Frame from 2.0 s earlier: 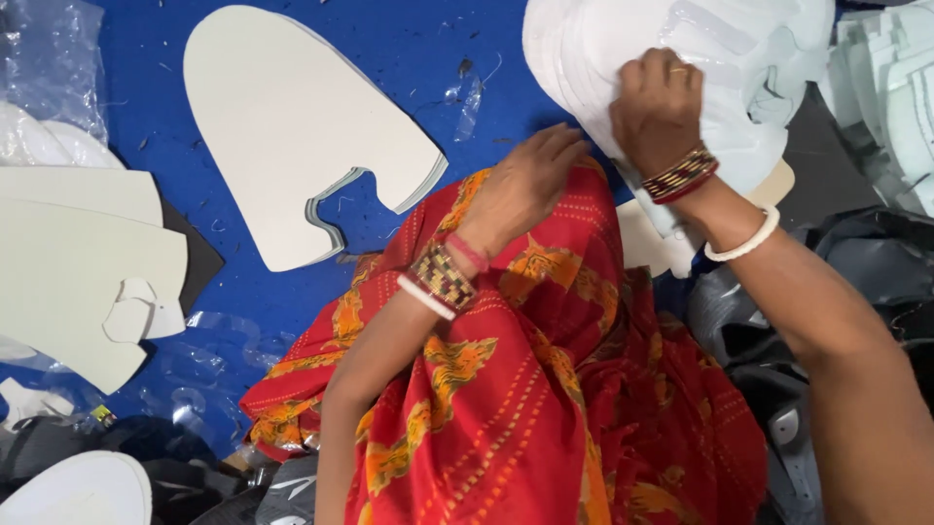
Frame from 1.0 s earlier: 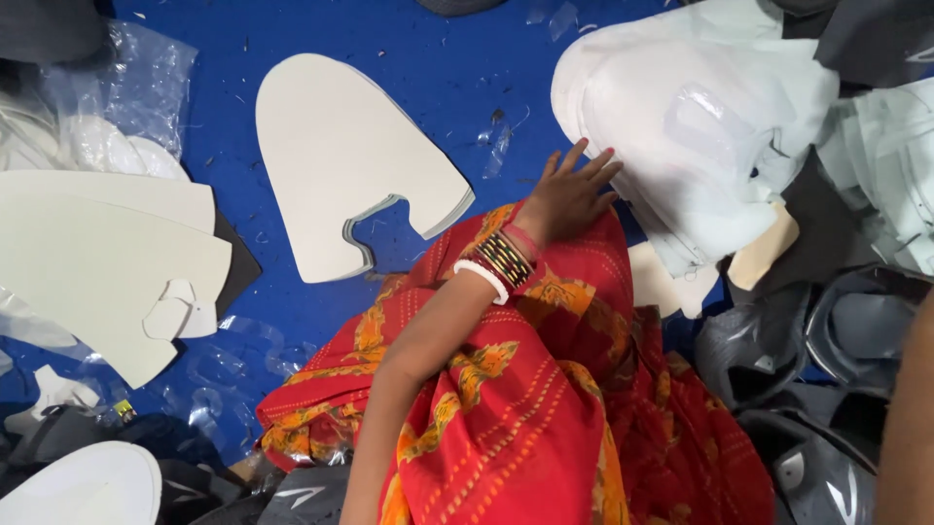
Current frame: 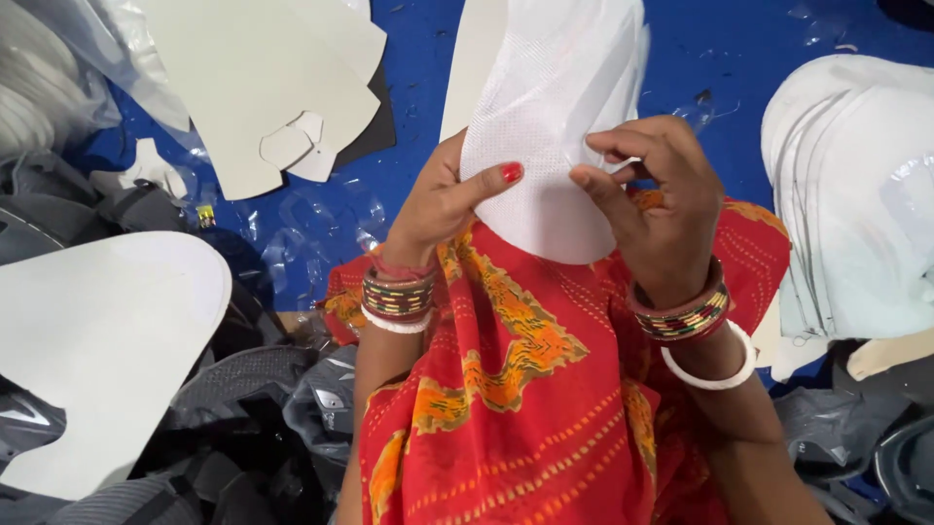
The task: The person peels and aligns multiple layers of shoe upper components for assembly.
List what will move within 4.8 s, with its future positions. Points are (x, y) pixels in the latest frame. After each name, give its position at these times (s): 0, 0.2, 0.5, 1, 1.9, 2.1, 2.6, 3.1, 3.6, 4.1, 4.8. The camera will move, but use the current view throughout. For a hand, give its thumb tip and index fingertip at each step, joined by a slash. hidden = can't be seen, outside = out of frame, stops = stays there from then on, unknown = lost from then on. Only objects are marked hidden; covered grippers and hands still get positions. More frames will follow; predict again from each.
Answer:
light blue shoe upper with white mesh backing: (562, 102) (551, 99) (552, 110) (550, 117) (538, 112) (532, 114) (519, 118) (514, 121) (508, 123) (512, 123) (514, 128)
left hand: (511, 171)/(525, 130) (513, 176)/(524, 130) (519, 182)/(531, 138) (520, 189)/(534, 143) (531, 170)/(529, 147) (527, 165)/(522, 139) (528, 161)/(517, 132) (530, 159)/(503, 123) (528, 163)/(506, 122) (532, 169)/(510, 125) (531, 179)/(508, 132)
right hand: (574, 169)/(600, 138) (575, 170)/(595, 147) (570, 178)/(596, 157) (579, 177)/(592, 159) (550, 160)/(560, 152) (548, 162)/(557, 157) (543, 160)/(557, 150) (544, 151)/(555, 151) (551, 147)/(561, 152) (553, 155)/(562, 149) (554, 162)/(563, 160)

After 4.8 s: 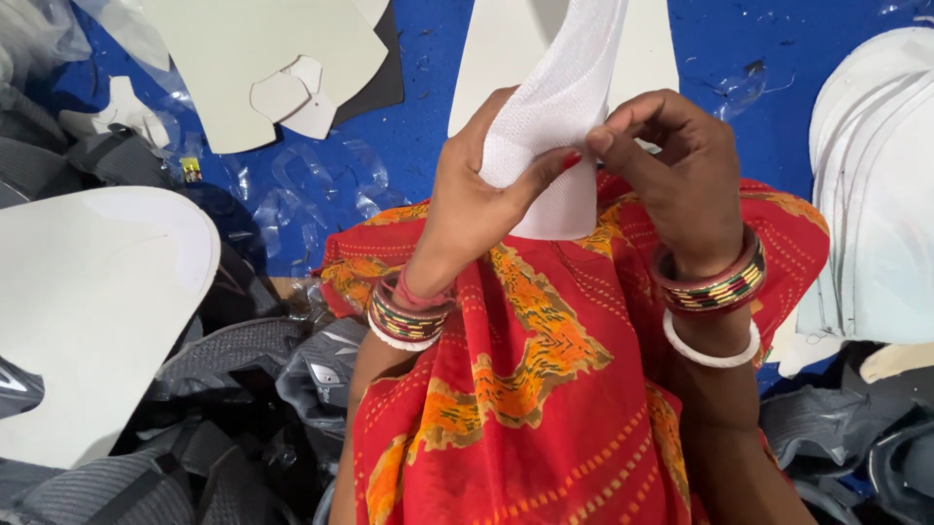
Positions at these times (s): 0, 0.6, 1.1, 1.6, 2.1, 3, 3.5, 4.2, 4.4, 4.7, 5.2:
light blue shoe upper with white mesh backing: (559, 95) (557, 95) (552, 97) (548, 99) (545, 97) (551, 93) (546, 97) (538, 100) (534, 101) (535, 103) (558, 79)
left hand: (573, 158)/(550, 98) (570, 160)/(550, 100) (561, 155)/(545, 95) (552, 158)/(539, 102) (552, 154)/(537, 95) (554, 151)/(535, 89) (550, 153)/(532, 94) (536, 155)/(520, 101) (537, 157)/(520, 99) (539, 158)/(523, 107) (520, 259)/(539, 127)
right hand: (599, 138)/(608, 136) (603, 133)/(607, 131) (591, 152)/(603, 128) (582, 164)/(597, 146) (577, 162)/(592, 139) (580, 147)/(589, 146) (584, 147)/(585, 153) (573, 160)/(585, 148) (574, 159)/(583, 147) (577, 159)/(580, 146) (594, 110)/(603, 105)

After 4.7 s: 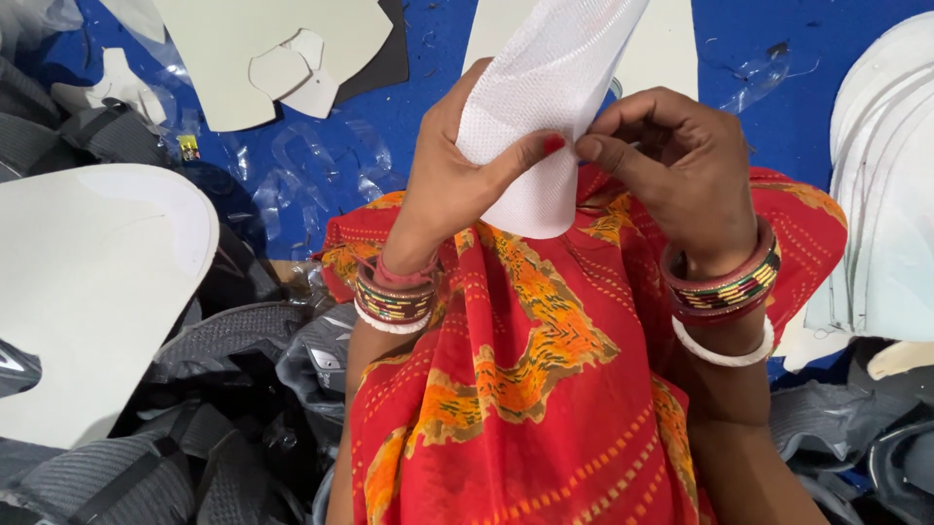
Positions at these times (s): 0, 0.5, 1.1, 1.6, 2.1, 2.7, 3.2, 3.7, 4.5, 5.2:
light blue shoe upper with white mesh backing: (549, 85) (575, 58) (549, 42) (531, 45) (535, 54) (532, 72) (506, 66) (502, 70) (498, 63) (499, 53)
clear plastic backing film: hidden hidden (637, 36) (621, 41) (599, 51) (578, 125) (580, 61) (585, 59) hidden hidden
left hand: (551, 143)/(536, 89) (530, 251)/(553, 110) (513, 120)/(506, 68) (509, 118)/(505, 65) (502, 126)/(495, 71) (502, 138)/(499, 89) (486, 116)/(478, 61) (500, 124)/(492, 78) (510, 127)/(507, 95) (517, 133)/(513, 108)
right hand: (592, 145)/(595, 131) (613, 93)/(623, 88) (564, 125)/(598, 100) (578, 117)/(594, 95) (575, 108)/(593, 63) (599, 104)/(607, 94) (547, 152)/(569, 122) (559, 149)/(580, 129) (560, 133)/(572, 115) (564, 113)/(566, 106)

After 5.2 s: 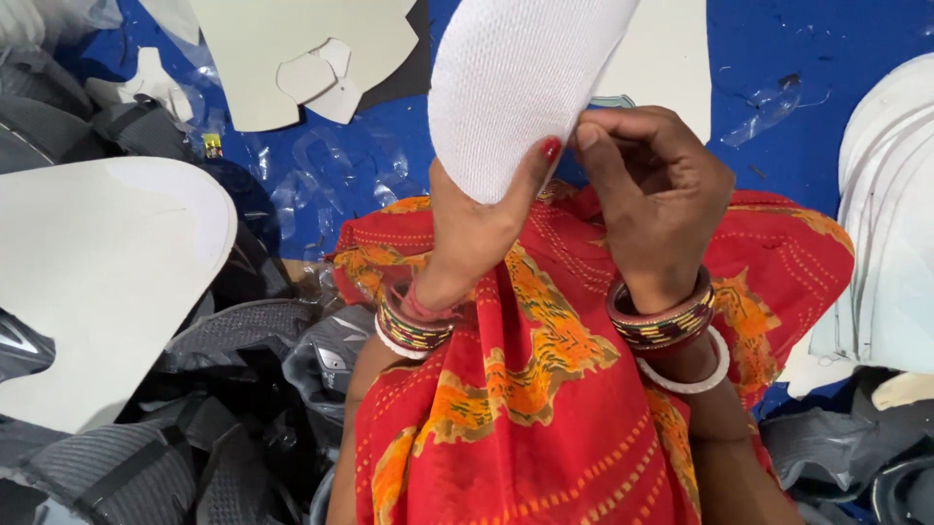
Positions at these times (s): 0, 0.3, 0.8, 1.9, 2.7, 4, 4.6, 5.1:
light blue shoe upper with white mesh backing: (533, 70) (558, 79) (573, 77) (564, 76) (556, 75) (553, 76) (555, 75) (578, 76)
left hand: (544, 147)/(542, 123) (550, 152)/(537, 122) (552, 153)/(537, 118) (547, 152)/(512, 106) (543, 155)/(532, 125) (539, 160)/(535, 129) (534, 162)/(526, 138) (532, 161)/(509, 119)
right hand: (592, 130)/(595, 123) (591, 132)/(591, 118) (592, 132)/(592, 125) (594, 129)/(593, 123) (597, 132)/(606, 131) (590, 137)/(602, 122) (588, 146)/(589, 142) (595, 138)/(594, 128)

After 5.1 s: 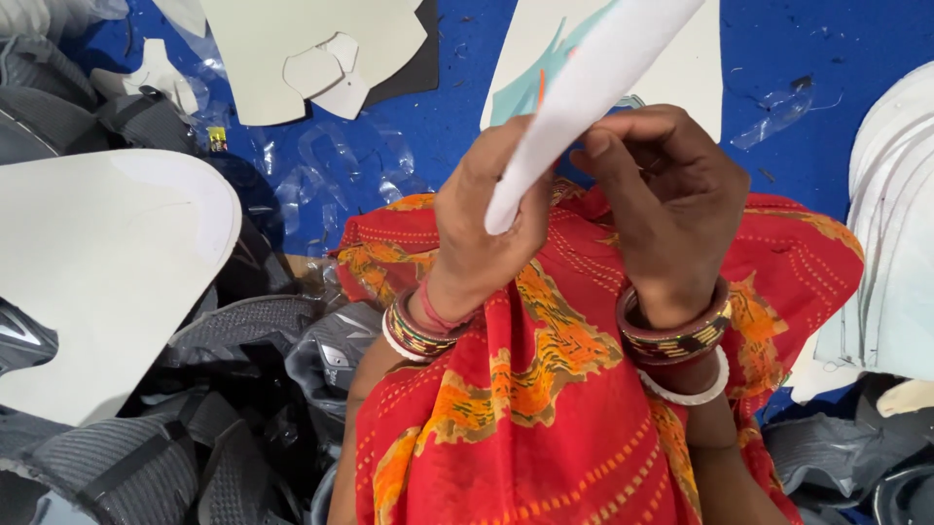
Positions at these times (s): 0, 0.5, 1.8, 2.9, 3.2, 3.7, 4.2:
light blue shoe upper with white mesh backing: (587, 73) (603, 76) (548, 74) (476, 62) (119, 85) (235, 61) (693, 22)
clear plastic backing film: hidden hidden hidden (636, 57) (804, 118) stops
left hand: (538, 158)/(515, 115) (546, 166)/(533, 135) (545, 161)/(540, 135) (390, 66)/(359, 13) (109, 73)/(76, 48) (159, 78)/(123, 39) unknown
right hand: (602, 136)/(602, 126) (602, 132)/(610, 140) (594, 139)/(615, 141) (671, 51)/(660, 54) (500, 110)/(496, 93) (415, 178)/(467, 93) (802, 53)/(823, 25)

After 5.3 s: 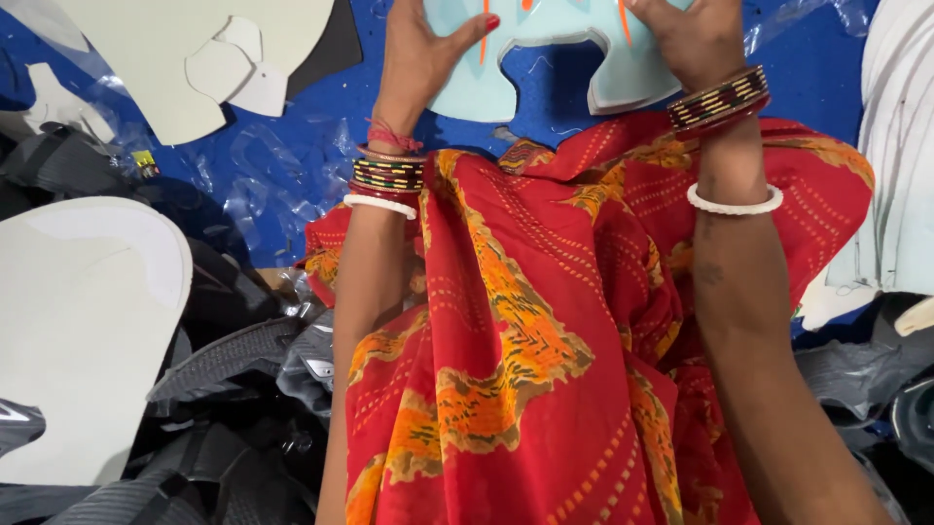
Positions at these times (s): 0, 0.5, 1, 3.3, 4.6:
light blue shoe upper with white mesh backing: (555, 22) (560, 25) (566, 11) (538, 9) (540, 15)
left hand: (492, 21)/outside (496, 24)/outside (539, 40)/outside (440, 42)/(403, 25) (466, 79)/(449, 36)
right hand: (640, 8)/outside (639, 7)/outside (623, 7)/outside (495, 28)/outside unknown

